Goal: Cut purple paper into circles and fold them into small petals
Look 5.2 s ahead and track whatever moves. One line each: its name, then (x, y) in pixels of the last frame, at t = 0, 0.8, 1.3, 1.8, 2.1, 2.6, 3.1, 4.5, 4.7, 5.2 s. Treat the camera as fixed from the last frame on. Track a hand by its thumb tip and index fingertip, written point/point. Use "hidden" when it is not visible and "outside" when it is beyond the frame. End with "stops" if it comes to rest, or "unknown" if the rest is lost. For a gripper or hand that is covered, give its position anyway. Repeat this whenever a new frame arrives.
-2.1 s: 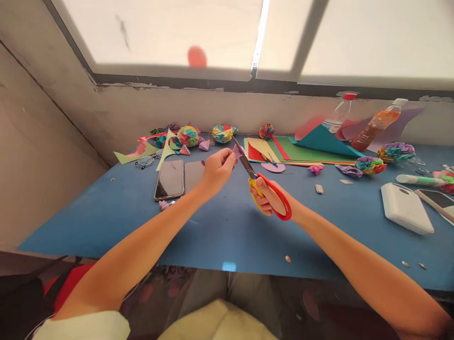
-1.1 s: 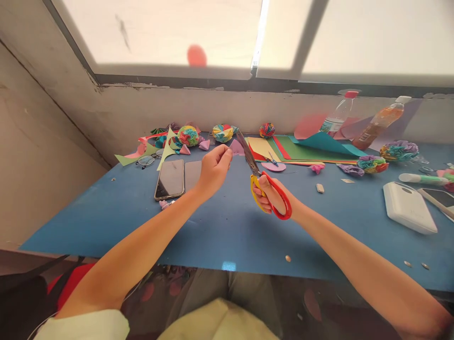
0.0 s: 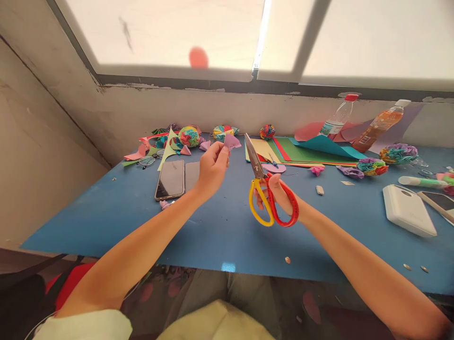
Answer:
scissors with red and yellow handles: (265, 185) (259, 198) (263, 175) (257, 181) (258, 182) (262, 181) (259, 185) stops
small folded purple paper: (232, 142) (233, 148) (231, 149) (233, 151) (237, 153) (235, 150) (238, 150) (239, 152) (238, 151) (235, 147)
left hand: (230, 148)/(227, 159) (228, 153)/(226, 163) (227, 153)/(224, 163) (228, 155)/(225, 164) (231, 157)/(228, 166) (228, 155)/(226, 162) (234, 155)/(232, 166) (237, 156)/(233, 167) (234, 154)/(232, 165) (232, 149)/(231, 160)
right hand: (264, 173)/(262, 197) (243, 200)/(262, 205) (265, 167)/(251, 182) (266, 176)/(248, 193) (254, 175)/(256, 195) (264, 176)/(249, 190) (259, 181)/(245, 195) (250, 180)/(260, 202) (251, 180)/(262, 202) (256, 183)/(243, 199)

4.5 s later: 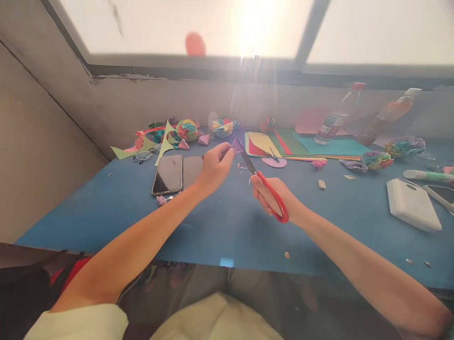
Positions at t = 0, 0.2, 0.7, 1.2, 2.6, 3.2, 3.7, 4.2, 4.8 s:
small folded purple paper: (237, 145) (236, 144) (233, 139) (236, 142) (238, 142) (234, 136) (239, 145) (235, 139) (236, 144)
left hand: (235, 150)/(231, 161) (232, 147)/(230, 158) (230, 142)/(229, 153) (238, 143)/(233, 155) (238, 150)/(235, 161) (229, 141)/(228, 154) (241, 149)/(237, 162) (234, 145)/(231, 159) (239, 148)/(236, 162)
right hand: (249, 174)/(260, 197) (249, 174)/(261, 197) (255, 177)/(242, 195) (253, 172)/(259, 195) (253, 170)/(263, 195) (255, 177)/(238, 194) (254, 174)/(258, 196) (256, 180)/(240, 198) (254, 179)/(247, 198)

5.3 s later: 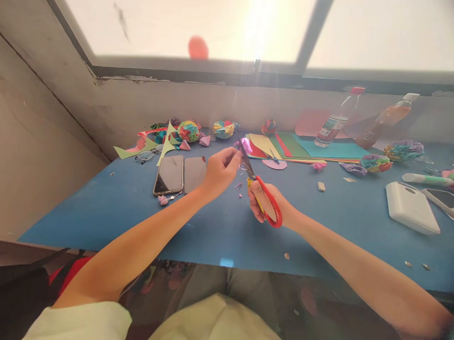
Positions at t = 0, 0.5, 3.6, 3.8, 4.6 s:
scissors with red and yellow handles: (257, 184) (262, 177) (276, 166) (277, 168) (246, 164)
small folded purple paper: (241, 146) (240, 157) hidden hidden hidden
right hand: (251, 178)/(254, 201) (264, 175)/(251, 192) (273, 170)/(282, 165) (272, 174)/(281, 168) (243, 165)/(248, 158)

